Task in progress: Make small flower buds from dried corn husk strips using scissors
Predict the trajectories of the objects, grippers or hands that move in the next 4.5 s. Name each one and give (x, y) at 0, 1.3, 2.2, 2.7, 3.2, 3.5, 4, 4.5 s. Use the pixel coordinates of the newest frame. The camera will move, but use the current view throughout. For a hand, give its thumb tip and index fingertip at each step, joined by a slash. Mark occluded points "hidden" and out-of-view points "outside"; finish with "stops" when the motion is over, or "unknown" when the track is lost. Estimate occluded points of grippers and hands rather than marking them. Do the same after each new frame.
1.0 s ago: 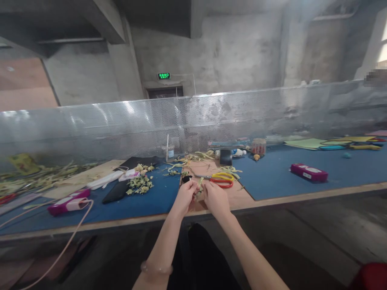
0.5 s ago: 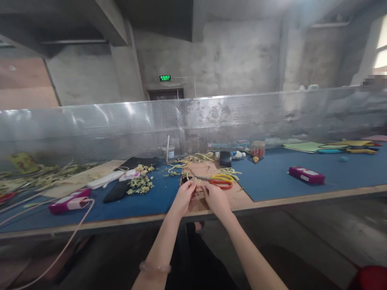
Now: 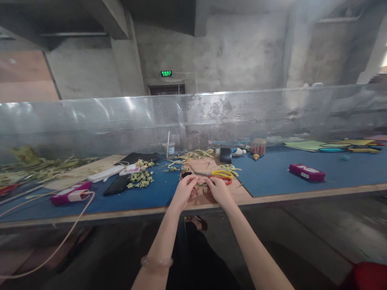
left hand: (199, 179)/(199, 180) (201, 184)/(199, 178) (201, 188)/(205, 180) (203, 187)/(202, 183) (203, 184)/(204, 185) (206, 186)/(205, 183) (205, 187)/(204, 186) (205, 186)/(205, 187)
right hand: (205, 178)/(208, 188) (203, 184)/(201, 185) (206, 180)/(207, 192) (205, 183)/(204, 187) (207, 183)/(205, 184) (207, 182)/(205, 185) (206, 180)/(207, 189) (207, 178)/(208, 191)

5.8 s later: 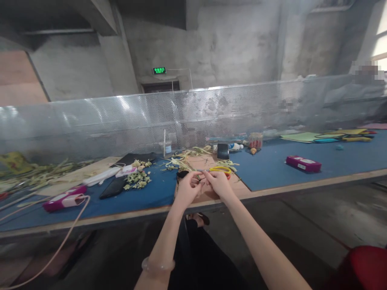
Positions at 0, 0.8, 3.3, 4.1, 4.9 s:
scissors with red and yellow handles: (218, 171) (218, 171) (207, 196) (206, 192) (201, 195)
bunch of dried corn husk strips: (200, 179) (204, 169) (178, 155) (177, 153) (174, 156)
left hand: (205, 182)/(204, 177) (208, 164)/(210, 166) (187, 156)/(191, 152) (187, 151)/(190, 147) (186, 155)/(187, 149)
right hand: (205, 172)/(209, 185) (208, 161)/(207, 161) (203, 198)/(202, 205) (201, 190)/(199, 201) (195, 192)/(194, 200)

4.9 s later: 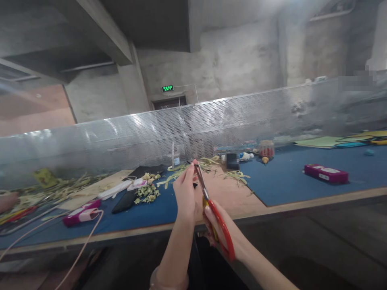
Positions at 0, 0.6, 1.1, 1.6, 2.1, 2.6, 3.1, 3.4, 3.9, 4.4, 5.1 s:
scissors with red and yellow handles: (212, 210) (210, 205) (211, 202) (214, 203) (216, 204) (217, 203) (215, 202) (239, 196) (223, 174) (253, 168) (248, 165)
bunch of dried corn husk strips: (181, 169) (182, 169) (183, 169) (184, 170) (184, 169) (186, 171) (186, 170) (187, 169) (200, 172) (198, 169) (215, 173)
left hand: (194, 168)/(195, 162) (195, 168)/(198, 167) (197, 167)/(199, 165) (201, 167)/(203, 161) (202, 167)/(206, 164) (205, 168)/(211, 171) (203, 169)/(205, 165) (200, 168)/(201, 163) (211, 178)/(215, 178) (200, 176)/(200, 165) (213, 180)/(214, 175)
right hand: (205, 208)/(204, 216) (201, 201)/(199, 210) (201, 199)/(200, 208) (203, 199)/(205, 209) (205, 201)/(206, 211) (206, 201)/(205, 211) (208, 198)/(208, 210) (225, 192)/(226, 202) (217, 183)/(221, 173) (233, 175)/(238, 172) (225, 169)/(229, 170)

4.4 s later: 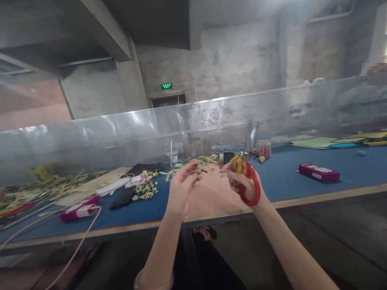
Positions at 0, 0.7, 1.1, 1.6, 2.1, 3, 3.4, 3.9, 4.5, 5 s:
scissors with red and yellow handles: (248, 166) (243, 162) (234, 161) (231, 171) (237, 176) stops
bunch of dried corn husk strips: (195, 166) (212, 170) (208, 168) (206, 170) (208, 171) (205, 168) stops
left hand: (197, 173)/(197, 163) (210, 176)/(211, 172) (204, 172)/(209, 168) (207, 168)/(211, 172) (210, 172)/(213, 172) (207, 173)/(205, 172) (206, 175)/(204, 175) (208, 179)/(212, 179) (209, 176)/(212, 174) (209, 177)/(212, 179)
right hand: (229, 173)/(234, 169) (221, 166)/(225, 167) (214, 169)/(218, 165) (211, 176)/(218, 172) (216, 176)/(222, 175) (219, 172)/(225, 173) stops

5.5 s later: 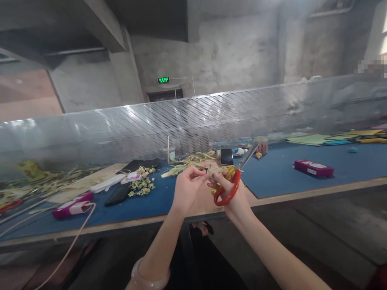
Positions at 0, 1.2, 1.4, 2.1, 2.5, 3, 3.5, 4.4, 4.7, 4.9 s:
scissors with red and yellow handles: (233, 175) (231, 204) (232, 203) (233, 200) (229, 200) (226, 200) (225, 199) (226, 202) stops
bunch of dried corn husk strips: (203, 168) (182, 165) (182, 165) (183, 167) (181, 170) (179, 173) (179, 169) (180, 169) stops
left hand: (209, 175)/(205, 179) (201, 175)/(198, 176) (200, 176)/(197, 177) (200, 180)/(197, 181) (199, 183)/(194, 184) (195, 184)/(196, 186) (195, 182)/(195, 186) (193, 182)/(199, 187) stops
right hand: (216, 174)/(225, 175) (221, 208)/(225, 211) (224, 210)/(228, 213) (226, 205)/(229, 207) (222, 207)/(227, 210) (217, 207)/(223, 210) (216, 203)/(223, 208) (218, 204)/(225, 212) unknown

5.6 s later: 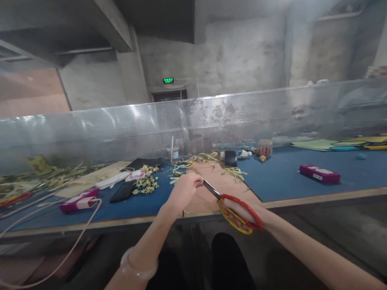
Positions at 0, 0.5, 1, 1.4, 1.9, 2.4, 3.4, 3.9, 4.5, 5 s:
scissors with red and yellow handles: (228, 204) (227, 202) (229, 202) (231, 202) (240, 195) (232, 194) (224, 183) stops
bunch of dried corn husk strips: (187, 171) (188, 171) (190, 172) (195, 195) (198, 188) (197, 189) (192, 185) (197, 189) (199, 197) (201, 196)
left hand: (201, 184)/(205, 189) (202, 182)/(206, 186) (203, 183)/(207, 187) (202, 181)/(206, 184) (147, 165)/(162, 161) (201, 177)/(200, 176) (189, 171)/(194, 171) (193, 176)/(197, 172) (200, 181)/(203, 184) (197, 177)/(208, 183)

